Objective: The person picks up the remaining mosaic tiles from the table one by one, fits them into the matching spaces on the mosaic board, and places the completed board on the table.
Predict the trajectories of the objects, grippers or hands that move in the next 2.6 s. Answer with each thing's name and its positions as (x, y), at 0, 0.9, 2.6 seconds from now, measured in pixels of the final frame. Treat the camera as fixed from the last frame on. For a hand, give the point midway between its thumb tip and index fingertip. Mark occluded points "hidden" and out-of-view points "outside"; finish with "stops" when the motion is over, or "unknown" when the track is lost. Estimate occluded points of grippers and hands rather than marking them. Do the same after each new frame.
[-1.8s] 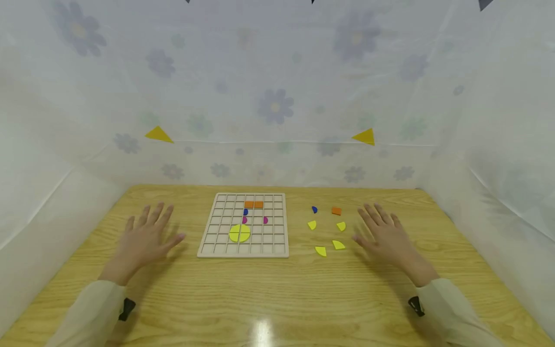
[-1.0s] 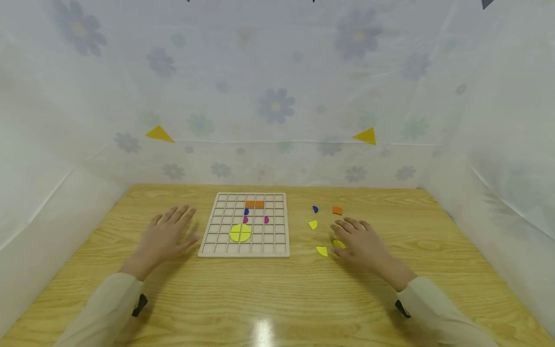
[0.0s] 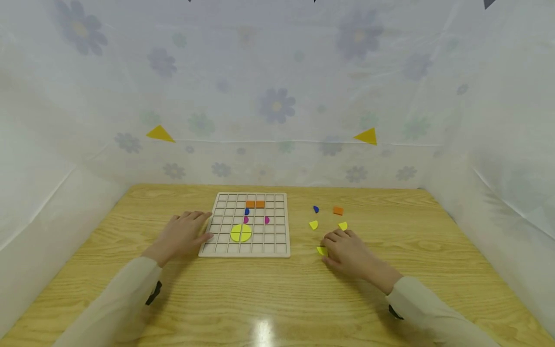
yellow quarter-circle tile: (322, 251) (322, 251) (308, 241)
right hand: (324, 252) (325, 253) (312, 243)

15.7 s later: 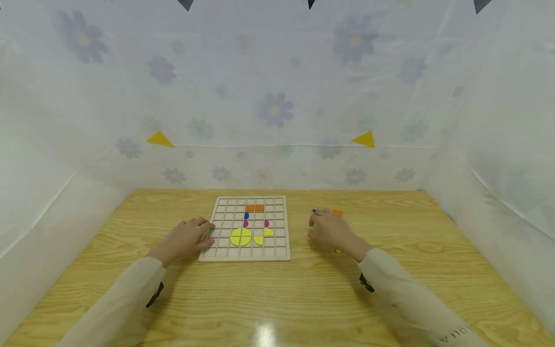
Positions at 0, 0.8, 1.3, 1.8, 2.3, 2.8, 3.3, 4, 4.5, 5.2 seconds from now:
yellow quarter-circle tile: (338, 251) (338, 251) (338, 251) (338, 251) (337, 248) (334, 250) (333, 250) (332, 249) (325, 247) (302, 245)
right hand: (312, 232) (340, 243) (345, 245) (346, 246) (340, 248) (339, 251) (335, 251) (334, 251) (326, 246) (304, 246)

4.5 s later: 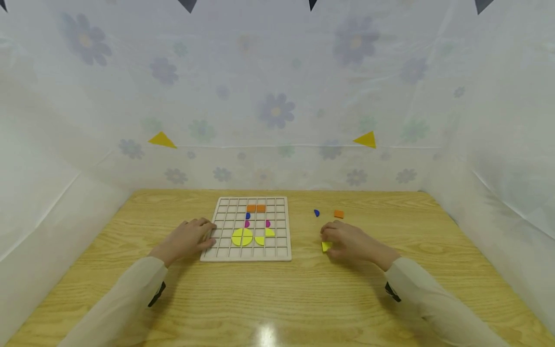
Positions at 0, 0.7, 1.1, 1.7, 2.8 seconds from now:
yellow quarter-circle tile: (326, 247) (304, 245) (289, 245) (276, 241) (269, 240)
right hand: (327, 246) (305, 246) (291, 246) (276, 242) (271, 242)

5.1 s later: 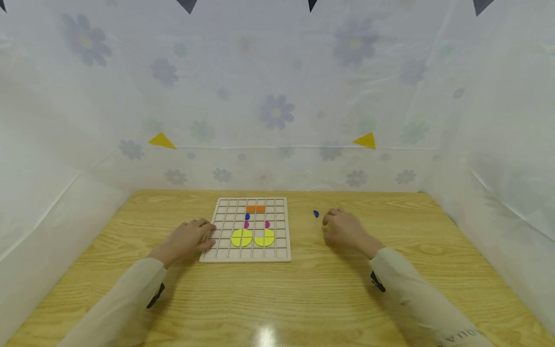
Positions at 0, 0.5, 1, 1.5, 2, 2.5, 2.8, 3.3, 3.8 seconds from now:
yellow quarter-circle tile: (343, 229) (343, 229) (343, 229) (343, 229) (341, 229) (341, 229) (341, 228) (336, 227) (326, 228)
right hand: (326, 230) (341, 230) (346, 231) (347, 232) (345, 231) (344, 232) (344, 233) (340, 230) (330, 229)

